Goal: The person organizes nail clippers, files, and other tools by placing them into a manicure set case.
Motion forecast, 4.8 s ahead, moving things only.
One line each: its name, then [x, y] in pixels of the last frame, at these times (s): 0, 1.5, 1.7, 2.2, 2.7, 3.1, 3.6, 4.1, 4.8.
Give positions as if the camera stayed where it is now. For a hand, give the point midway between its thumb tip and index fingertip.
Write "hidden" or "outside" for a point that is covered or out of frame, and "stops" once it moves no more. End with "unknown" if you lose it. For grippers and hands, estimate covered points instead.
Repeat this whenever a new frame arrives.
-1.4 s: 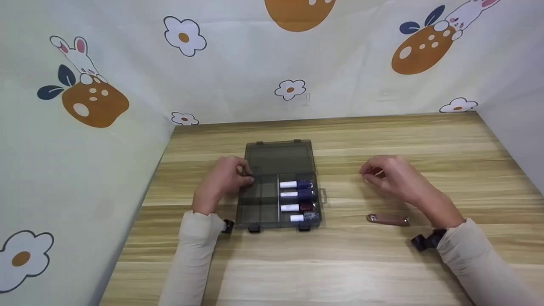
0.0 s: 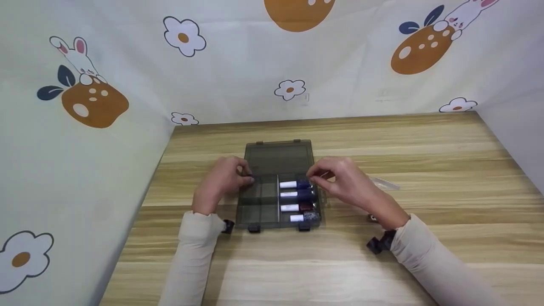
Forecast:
small thin metal manicure tool: [309, 178] [274, 187] stops
right hand: [306, 182] [271, 190] [271, 191] [274, 191] [285, 190] [296, 188] [317, 185] [338, 183] [360, 185]

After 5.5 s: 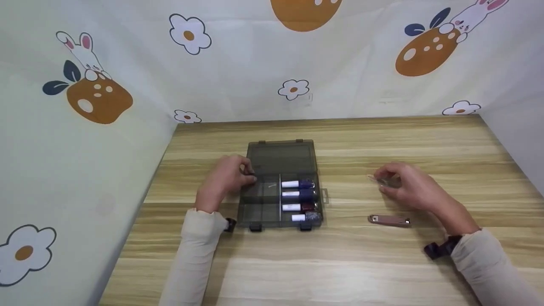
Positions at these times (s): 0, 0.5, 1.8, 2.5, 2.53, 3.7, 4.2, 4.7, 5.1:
tiny slim manicure pick: hidden hidden [379, 180] [379, 181] [379, 181] [368, 181] [358, 183] [348, 184] [340, 182]
right hand: [374, 187] [380, 187] [380, 184] [378, 188] [378, 188] [369, 186] [357, 189] [347, 190] [339, 187]

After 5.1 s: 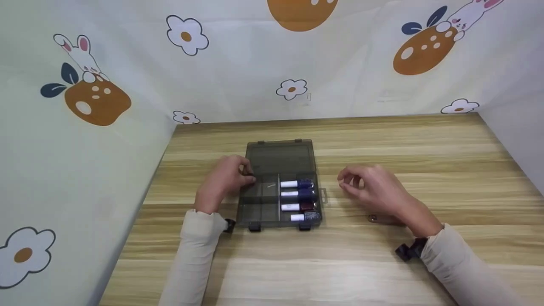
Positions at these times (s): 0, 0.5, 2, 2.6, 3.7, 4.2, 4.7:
tiny slim manicure pick: [339, 181] [323, 180] [284, 186] [275, 187] hidden hidden hidden
right hand: [337, 187] [320, 186] [282, 190] [274, 192] [275, 192] [285, 190] [299, 188]

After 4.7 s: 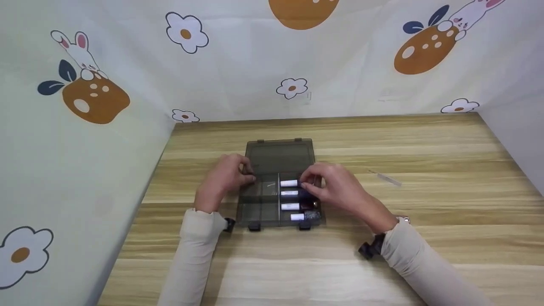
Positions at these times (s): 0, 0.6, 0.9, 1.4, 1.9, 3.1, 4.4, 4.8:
right hand: [299, 187] [315, 185] [323, 183] [341, 180] [358, 180] [379, 180] [385, 181] [385, 181]

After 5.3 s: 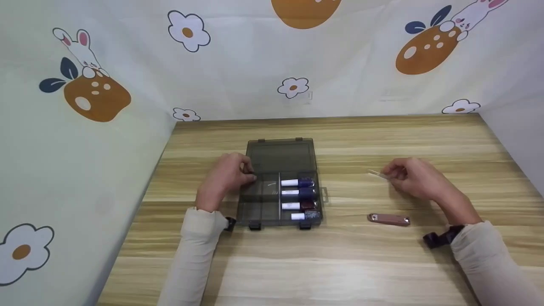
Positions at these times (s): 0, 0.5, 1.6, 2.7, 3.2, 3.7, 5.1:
flat silver nail file: [383, 176] [384, 176] [373, 171] [344, 175] [333, 176] [320, 179] [288, 183]
right hand: [386, 181] [389, 183] [378, 177] [352, 180] [339, 181] [327, 183] [297, 187]

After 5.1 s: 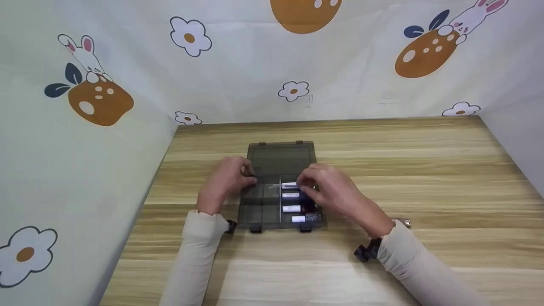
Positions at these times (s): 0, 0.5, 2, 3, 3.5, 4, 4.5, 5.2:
flat silver nail file: [288, 186] [274, 190] [266, 190] stops
right hand: [297, 189] [284, 192] [273, 189] [296, 183] [313, 182] [330, 183] [345, 189] [362, 203]

